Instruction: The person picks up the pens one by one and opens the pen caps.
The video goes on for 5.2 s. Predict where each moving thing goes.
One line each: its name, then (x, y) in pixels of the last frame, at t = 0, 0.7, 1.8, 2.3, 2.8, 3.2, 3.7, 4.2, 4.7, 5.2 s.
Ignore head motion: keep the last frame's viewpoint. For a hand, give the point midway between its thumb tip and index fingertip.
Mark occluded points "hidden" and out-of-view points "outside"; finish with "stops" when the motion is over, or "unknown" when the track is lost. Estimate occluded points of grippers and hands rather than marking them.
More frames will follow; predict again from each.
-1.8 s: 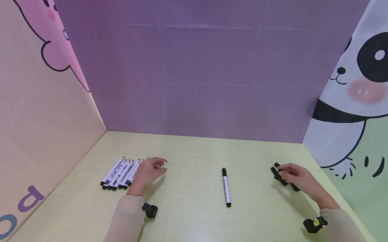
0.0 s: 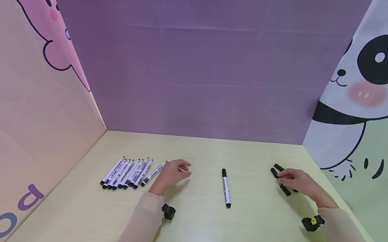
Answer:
white marker pen: (226, 190) (226, 190) (226, 190) (226, 190) (221, 188) (222, 186) (221, 183) (220, 174) (218, 172) (216, 170)
black pen cap: (224, 173) (224, 173) (224, 173) (224, 173) (229, 172) (231, 170) (235, 171) (233, 168) (231, 167) (229, 166)
left hand: (186, 168) (196, 174) (220, 183) (220, 187) (219, 182) (220, 180) (222, 177) (221, 174) (221, 170) (220, 169)
right hand: (270, 177) (255, 169) (242, 167) (237, 166) (234, 166) (232, 165) (230, 165) (228, 164) (227, 163) (225, 164)

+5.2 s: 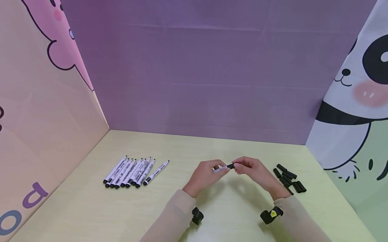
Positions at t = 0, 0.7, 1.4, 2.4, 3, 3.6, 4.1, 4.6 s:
white marker pen: (218, 170) (216, 168) (213, 168) (198, 165) (185, 162) (172, 167) (166, 171) (164, 174)
black pen cap: (231, 166) (234, 161) (237, 160) (238, 162) (240, 163) (243, 163) (252, 165) (263, 166)
left hand: (222, 169) (218, 167) (212, 165) (197, 162) (185, 160) (173, 163) (167, 165) (165, 167)
right hand: (227, 163) (230, 159) (233, 158) (235, 159) (237, 160) (239, 159) (247, 160) (257, 160)

